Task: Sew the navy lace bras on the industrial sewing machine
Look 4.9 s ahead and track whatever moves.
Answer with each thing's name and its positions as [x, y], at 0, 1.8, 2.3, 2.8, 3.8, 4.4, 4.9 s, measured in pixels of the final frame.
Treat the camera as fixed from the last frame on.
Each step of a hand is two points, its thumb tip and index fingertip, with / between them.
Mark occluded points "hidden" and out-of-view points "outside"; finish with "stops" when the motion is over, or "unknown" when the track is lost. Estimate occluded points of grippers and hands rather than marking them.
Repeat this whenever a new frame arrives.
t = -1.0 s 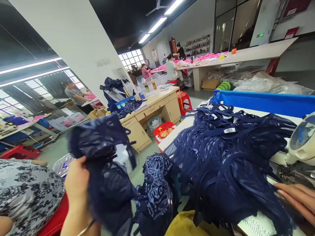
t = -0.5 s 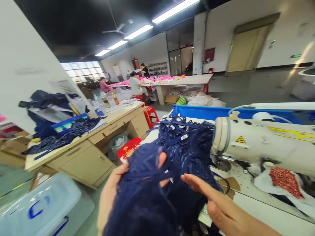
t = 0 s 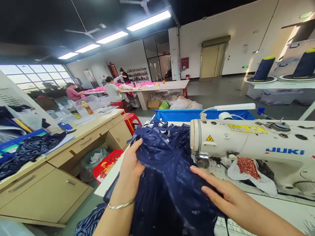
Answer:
navy lace bra: [175, 174] [189, 165] [190, 166] [187, 164] [192, 177] [190, 180] [191, 181]
left hand: [143, 138]/[145, 134] [180, 155]/[186, 153] unknown
right hand: [203, 190]/[193, 168] [197, 160]/[198, 158] [201, 158]/[198, 154] [202, 159]/[199, 153] [204, 161]/[203, 160] [211, 168]/[204, 163] [209, 166]/[205, 163]

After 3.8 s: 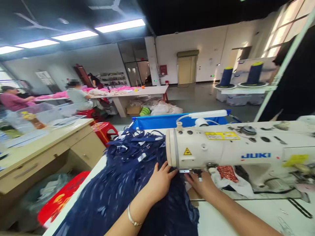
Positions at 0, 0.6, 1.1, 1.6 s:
left hand: [168, 178]/[178, 171] [171, 180]/[178, 178] stops
right hand: [186, 173]/[185, 172] [194, 178]/[187, 175] [191, 178]/[188, 174] [192, 178]/[188, 178]

